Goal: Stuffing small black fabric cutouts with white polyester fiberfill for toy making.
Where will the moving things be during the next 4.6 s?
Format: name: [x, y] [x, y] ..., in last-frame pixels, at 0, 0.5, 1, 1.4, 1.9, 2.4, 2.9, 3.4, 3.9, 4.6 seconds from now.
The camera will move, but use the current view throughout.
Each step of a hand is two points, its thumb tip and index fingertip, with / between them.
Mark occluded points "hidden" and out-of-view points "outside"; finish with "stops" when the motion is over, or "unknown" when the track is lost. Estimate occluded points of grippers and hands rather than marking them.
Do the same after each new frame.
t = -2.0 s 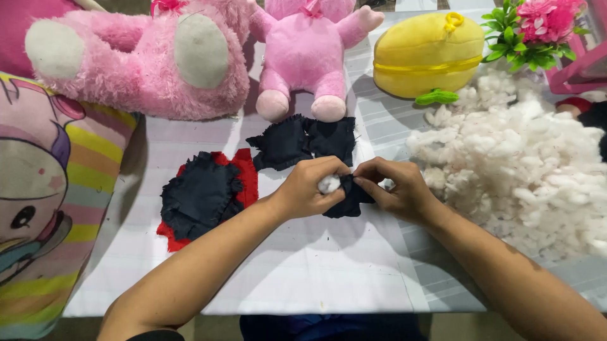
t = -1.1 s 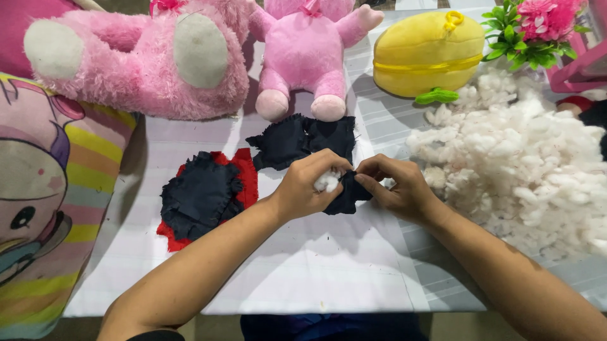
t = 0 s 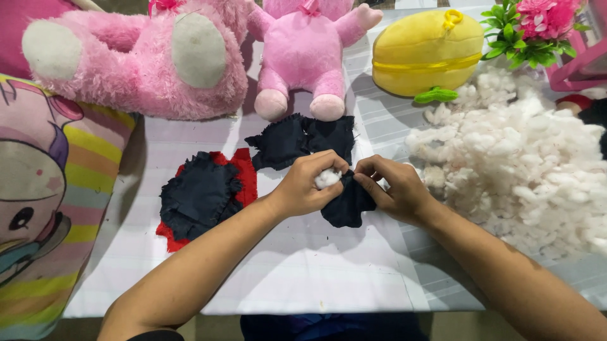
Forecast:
black fabric cutout: [347, 202] [343, 199] [352, 200] [346, 200] [351, 191] [349, 193] [353, 197] [348, 197] [353, 200] [367, 165]
small white fiberfill tuft: [327, 178] [326, 175] [323, 177] [327, 181] [323, 173] [327, 178] [329, 179] [331, 183] [328, 186] [321, 165]
left hand: [340, 178]/[346, 175] [340, 177]/[348, 174] [348, 185]/[348, 178] [344, 181]/[346, 180] [342, 168]/[344, 168] [347, 178]/[348, 175] [343, 182]/[351, 172] [344, 179]/[346, 182] [347, 183]/[353, 177] [332, 160]/[341, 155]
right hand: [357, 177]/[354, 174] [357, 178]/[354, 175] [359, 176]/[357, 174] [356, 180]/[352, 181] [363, 171]/[360, 170] [356, 181]/[356, 170] [359, 179]/[357, 176] [357, 182]/[353, 180] [363, 177]/[356, 180] [403, 151]/[390, 153]

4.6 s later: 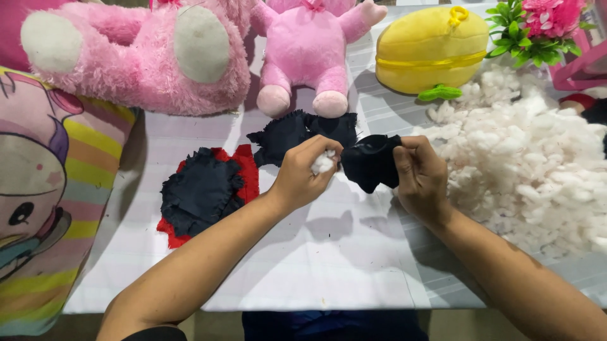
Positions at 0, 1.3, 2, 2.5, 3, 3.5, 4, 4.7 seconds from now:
black fabric cutout: [370, 162] [366, 182] [363, 187] [369, 179] [367, 178] [365, 182] [376, 168] [365, 178]
small white fiberfill tuft: [323, 162] hidden hidden hidden hidden hidden [338, 186] [338, 186]
left hand: [335, 157]/[344, 152] [351, 168]/[363, 161] [351, 169]/[363, 169] [355, 173]/[362, 171] [351, 171]/[361, 166] [351, 176]/[358, 172] [339, 149]/[346, 145] [349, 167]/[357, 160]
right hand: [406, 149]/[392, 150] [367, 171]/[363, 168] [368, 171]/[365, 172] [373, 170]/[372, 175] [368, 176]/[369, 179] [369, 180]/[367, 179] [385, 166]/[382, 159] [376, 166]/[365, 166]

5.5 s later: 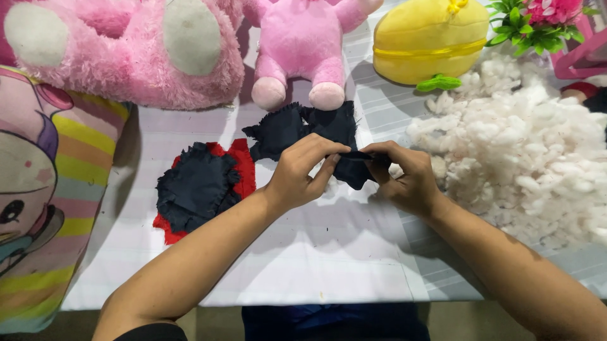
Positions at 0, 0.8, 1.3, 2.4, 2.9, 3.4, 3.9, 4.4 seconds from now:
black fabric cutout: [357, 166] [359, 165] [359, 168] [354, 150] [353, 154] [354, 160] stops
left hand: [338, 153]/[350, 150] [347, 166]/[352, 146] [347, 165]/[351, 151] [338, 152]/[342, 145] [339, 153]/[346, 148] [340, 158]/[342, 155] [343, 158]/[346, 158] [345, 158]/[350, 154]
right hand: [370, 155]/[362, 153] [374, 159]/[363, 154] [361, 164]/[362, 150] [374, 151]/[377, 148] [367, 152]/[368, 146] [370, 158]/[372, 149] [378, 151]/[374, 145] [382, 152]/[375, 149]

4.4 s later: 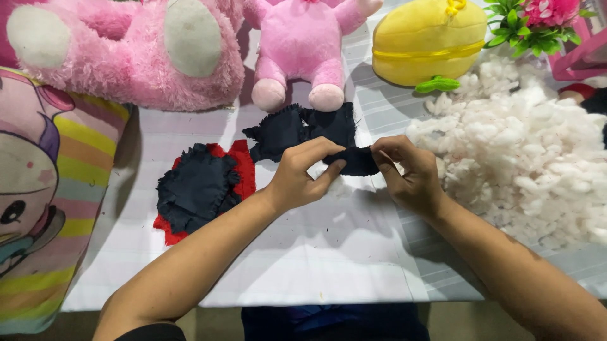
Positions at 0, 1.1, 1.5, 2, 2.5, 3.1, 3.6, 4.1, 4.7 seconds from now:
black fabric cutout: [354, 161] [351, 164] [347, 163] [342, 170] [345, 166] [344, 170] [345, 167] [345, 170] [345, 172]
right hand: [382, 154]/[375, 151] [360, 168]/[368, 156] [363, 163]/[364, 160] [363, 166]/[361, 169] [360, 172]/[359, 170] [358, 170]/[356, 170] [355, 173]/[354, 164] [360, 169]/[361, 165] [359, 169]/[359, 162]

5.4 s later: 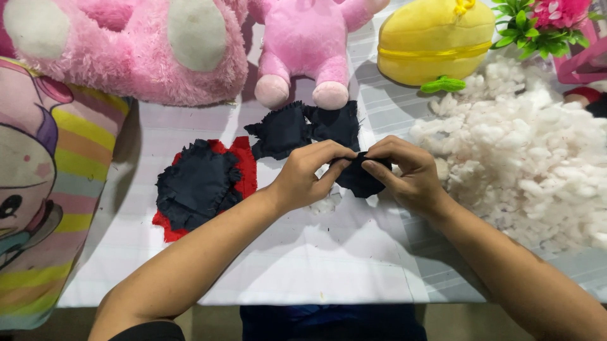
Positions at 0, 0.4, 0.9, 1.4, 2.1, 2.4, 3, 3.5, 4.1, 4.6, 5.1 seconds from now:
black fabric cutout: [361, 176] [362, 176] [366, 178] [366, 178] [358, 178] [355, 173] [345, 159] [365, 138] [363, 151] [363, 150] [357, 144]
left hand: [347, 158]/[358, 157] [353, 164]/[352, 160] [350, 168]/[359, 158] [347, 166]/[354, 157] [343, 161]/[350, 156] [352, 169]/[346, 139] [337, 151]/[338, 122] [362, 175]/[362, 166] [353, 172]/[364, 163] [345, 159]/[357, 167] [336, 152]/[350, 157]
right hand: [366, 162]/[363, 158] [360, 174]/[360, 161] [359, 170]/[361, 160] [363, 168]/[365, 163] [362, 172]/[367, 171] [367, 170]/[369, 171] [360, 180]/[365, 181] [367, 166]/[368, 176] [364, 177]/[361, 180] [372, 178]/[367, 180] [370, 163]/[369, 160]

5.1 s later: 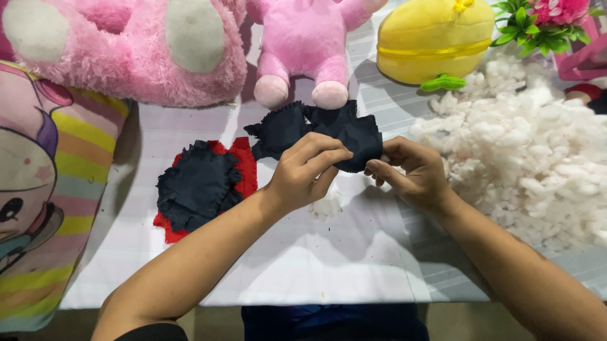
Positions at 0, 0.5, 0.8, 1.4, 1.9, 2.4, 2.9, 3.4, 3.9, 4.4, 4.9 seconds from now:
black fabric cutout: [357, 143] [340, 146] [334, 148] [354, 132] [319, 187] [337, 189] [360, 163] [321, 130] [313, 160] [357, 152] [347, 156]
left hand: [336, 152]/[350, 156] [319, 134]/[326, 131] [320, 126]/[326, 128] [334, 139]/[345, 121] [291, 187]/[295, 177] [327, 189]/[325, 189] [348, 156]/[352, 155] [303, 122]/[308, 119] [297, 150]/[307, 142] [335, 141]/[345, 126] [351, 168]/[344, 168]
right hand: [370, 163]/[369, 159] [370, 156]/[377, 142] [368, 156]/[374, 155] [382, 145]/[382, 141] [397, 139]/[394, 138] [426, 161]/[415, 127] [412, 230]/[387, 204] [361, 213]/[343, 205] [393, 184]/[385, 166] [378, 151]/[378, 125] [365, 159]/[373, 157]

